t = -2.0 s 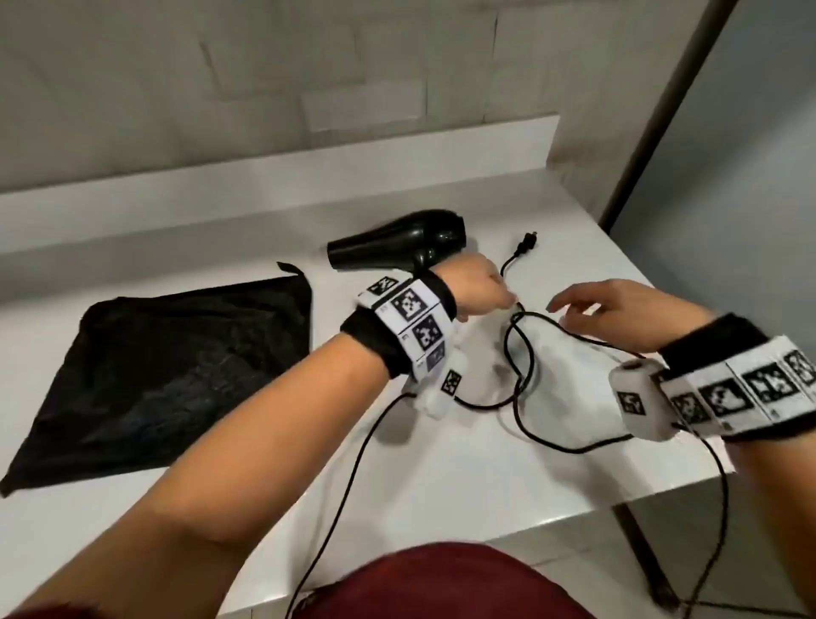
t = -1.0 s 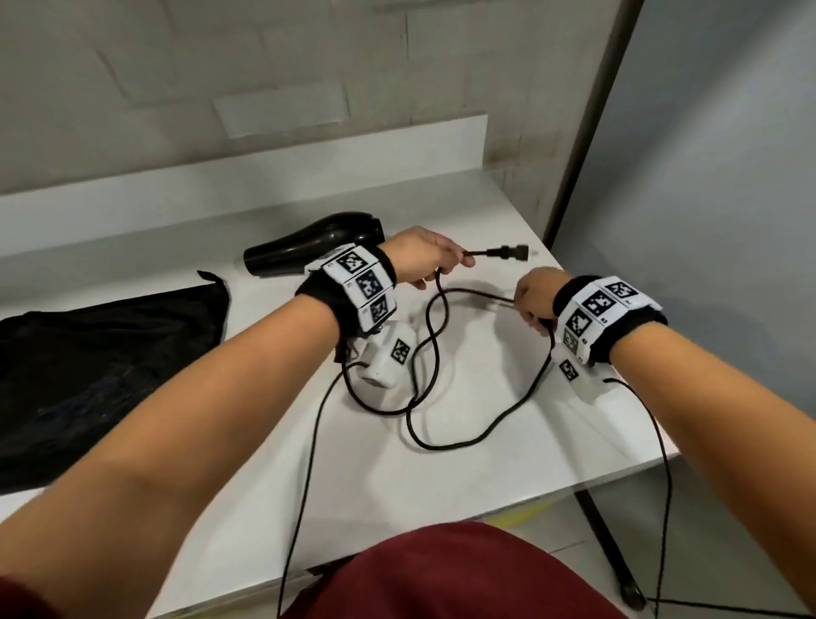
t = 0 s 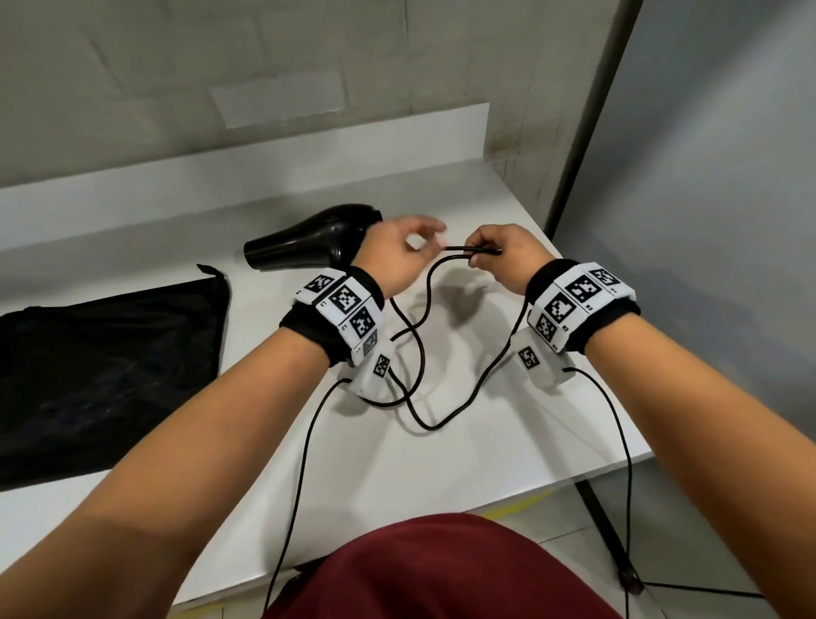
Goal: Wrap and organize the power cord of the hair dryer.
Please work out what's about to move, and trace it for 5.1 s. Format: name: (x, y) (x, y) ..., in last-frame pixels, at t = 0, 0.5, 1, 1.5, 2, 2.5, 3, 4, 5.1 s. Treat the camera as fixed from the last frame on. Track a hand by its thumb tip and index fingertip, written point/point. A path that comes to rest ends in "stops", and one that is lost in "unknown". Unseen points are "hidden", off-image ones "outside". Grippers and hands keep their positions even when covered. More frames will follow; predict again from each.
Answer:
black hair dryer: (329, 237) (329, 237) (329, 237) (329, 237) (329, 237) (326, 232) (382, 254) (379, 256) (377, 258)
black power cord with plug: (423, 325) (412, 337) (428, 379) (393, 414) (398, 387) (422, 194) (402, 103) (352, 158) (375, 133)
left hand: (436, 239)/(442, 230) (425, 256)/(445, 272) (314, 232)/(332, 239) (248, 328)/(269, 337) (337, 336)/(342, 289) (381, 259)/(390, 288) (364, 100)/(390, 120) (310, 86)/(328, 62) (341, 74)/(374, 124)
right hand: (469, 261)/(461, 256) (461, 262)/(458, 257) (514, 273)/(494, 269) (440, 380)/(419, 386) (424, 310)/(417, 313) (460, 181)/(447, 178) (423, 189)/(410, 145) (400, 265)/(379, 230) (380, 79)/(367, 109)

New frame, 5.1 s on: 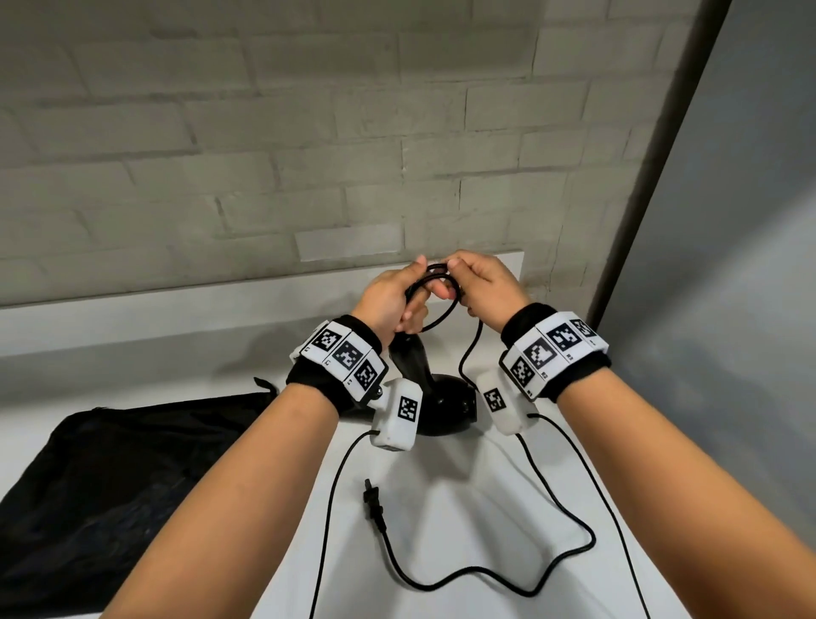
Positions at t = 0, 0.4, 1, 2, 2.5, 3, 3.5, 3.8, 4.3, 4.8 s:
black power cord with plug: (442, 300) (445, 299) (444, 293) (414, 295) (429, 299) (452, 286) (439, 295) stops
left hand: (420, 255)/(444, 296) (425, 254)/(441, 297) (426, 248)/(418, 282) (399, 251)/(429, 248) (426, 255)/(449, 265) (432, 242)/(472, 310) (423, 249)/(431, 298) (417, 260)/(430, 291) (435, 254)/(441, 290) (423, 246)/(421, 277)
right hand: (450, 260)/(438, 281) (453, 260)/(437, 273) (457, 263)/(436, 267) (443, 375)/(432, 340) (446, 297)/(434, 289) (464, 259)/(451, 254) (446, 265)/(428, 276) (450, 262)/(443, 287) (448, 254)/(444, 275) (461, 281)/(442, 292)

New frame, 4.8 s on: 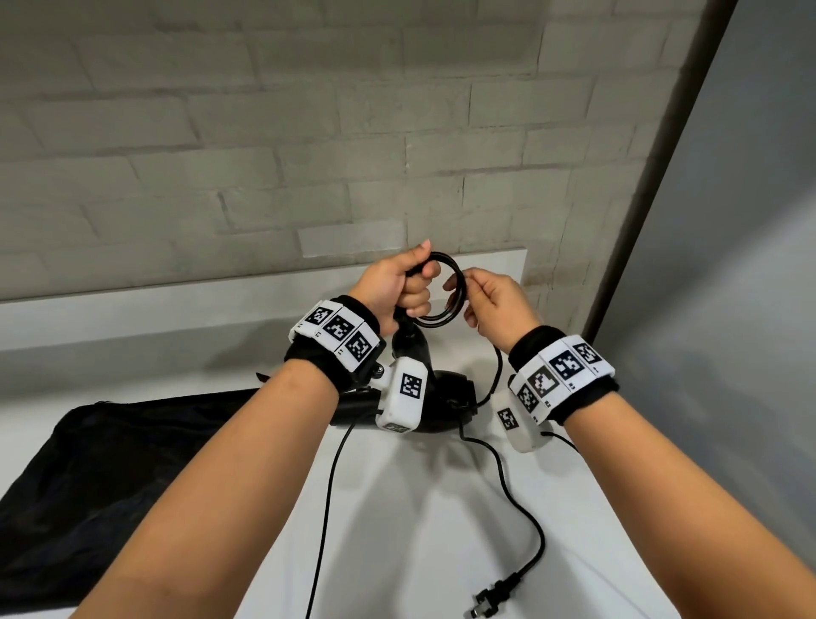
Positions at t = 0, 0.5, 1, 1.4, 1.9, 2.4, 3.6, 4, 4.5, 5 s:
black power cord with plug: (436, 290) (439, 281) (428, 289) (453, 276) (455, 293) (446, 289) (450, 285) (452, 279) (457, 285) (459, 289)
left hand: (426, 241)/(424, 272) (417, 246)/(450, 258) (424, 250)/(429, 244) (455, 234)/(471, 280) (448, 250)/(463, 287) (431, 254)/(444, 276) (427, 238)/(435, 271) (424, 233)/(437, 267) (444, 237)/(452, 274) (446, 241)/(453, 280)
right hand: (464, 276)/(445, 287) (471, 289)/(462, 282) (455, 328)/(449, 318) (464, 263)/(458, 247) (474, 257)/(462, 280) (461, 254)/(461, 271) (521, 451)/(503, 440) (513, 346)/(500, 342) (458, 291)/(469, 275) (462, 286)/(446, 270)

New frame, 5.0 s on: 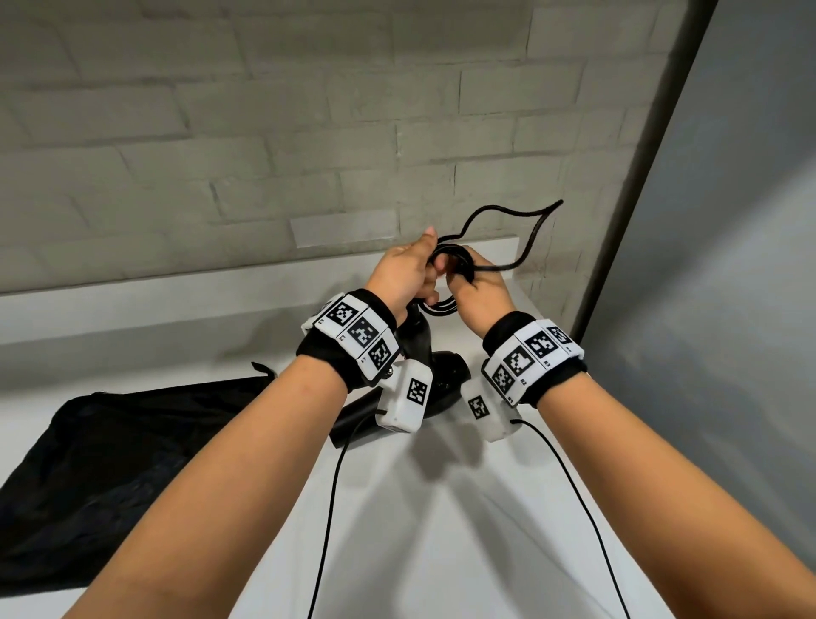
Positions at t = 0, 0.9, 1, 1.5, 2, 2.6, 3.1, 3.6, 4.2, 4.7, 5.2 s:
black power cord with plug: (449, 274) (440, 269) (439, 270) (436, 265) (436, 269) (436, 271) (437, 272) (443, 279) (434, 278) (439, 281) (427, 269)
left hand: (435, 227)/(443, 265) (419, 222)/(430, 259) (419, 221)/(430, 258) (430, 210)/(419, 256) (422, 213)/(417, 257) (428, 220)/(421, 255) (431, 221)/(425, 253) (435, 241)/(420, 267) (414, 221)/(414, 265) (423, 211)/(452, 272) (406, 201)/(422, 256)
right hand: (452, 273)/(436, 257) (481, 223)/(460, 217) (461, 234)/(450, 232) (438, 276)/(438, 278) (461, 234)/(432, 243) (446, 290)/(439, 303) (455, 240)/(449, 228) (433, 280)/(422, 271) (441, 282)/(436, 300) (433, 203)/(431, 225) (425, 254)/(417, 260)

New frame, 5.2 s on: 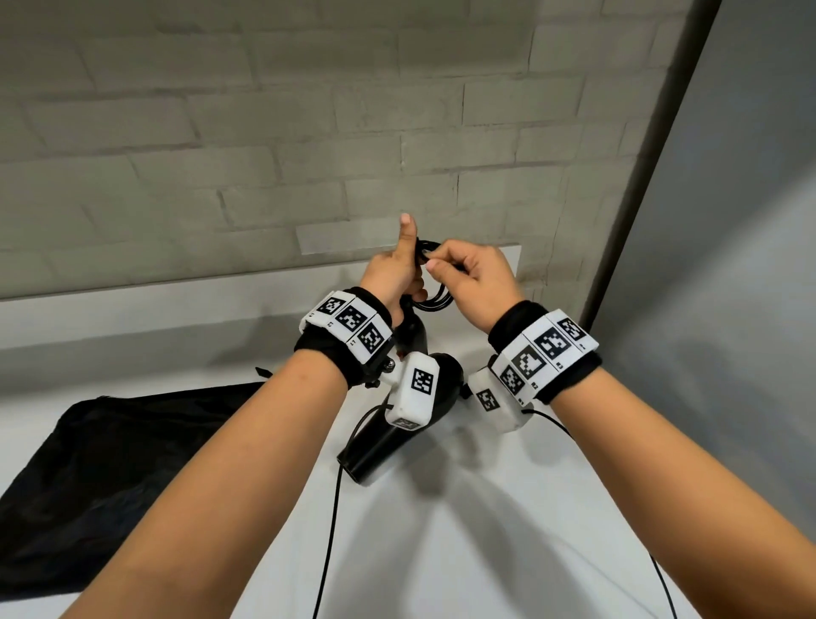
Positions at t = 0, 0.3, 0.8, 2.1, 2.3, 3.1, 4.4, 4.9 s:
left hand: (410, 209)/(426, 262) (426, 232)/(417, 258) (411, 229)/(414, 256) (407, 225)/(401, 254) (408, 222)/(419, 252) (428, 228)/(439, 261) stops
right hand: (429, 261)/(421, 267) (440, 267)/(446, 280) (490, 324)/(469, 327) (497, 258)/(516, 243) (463, 270)/(478, 257) (440, 272)/(453, 278) (480, 312)/(455, 300) (458, 324)/(445, 330)

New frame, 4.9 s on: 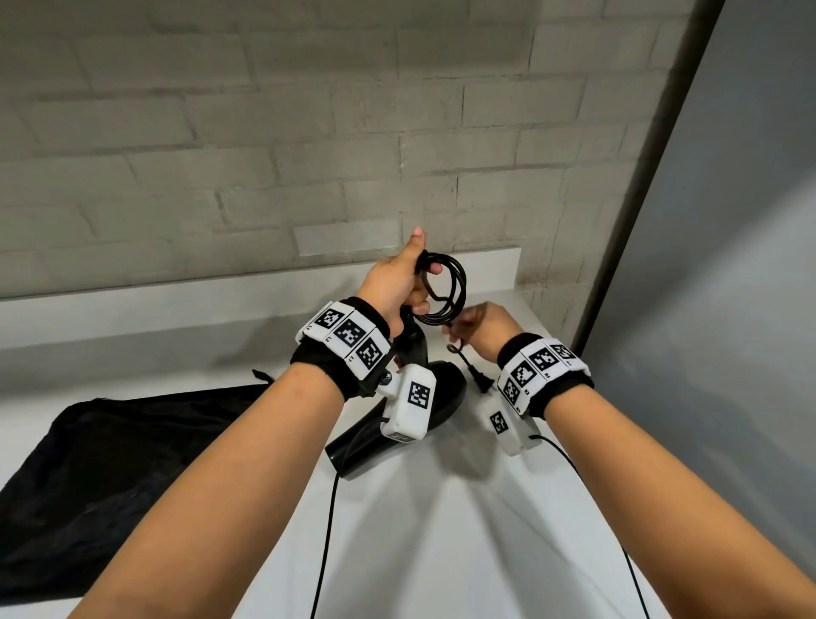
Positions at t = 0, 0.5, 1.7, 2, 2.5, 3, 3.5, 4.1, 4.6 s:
left hand: (422, 226)/(436, 270) (442, 249)/(439, 272) (425, 235)/(436, 270) (431, 233)/(427, 267) (437, 243)/(428, 270) (411, 235)/(411, 260) (407, 234)/(414, 262) (411, 233)/(424, 266) (415, 234)/(426, 267)
right hand: (456, 328)/(443, 334) (466, 336)/(434, 305) (446, 265)/(441, 268) (435, 279)/(427, 277) (447, 285)/(459, 287) (479, 375)/(470, 365) (486, 405)/(488, 412) (477, 272)/(485, 263) (435, 284)/(450, 276)

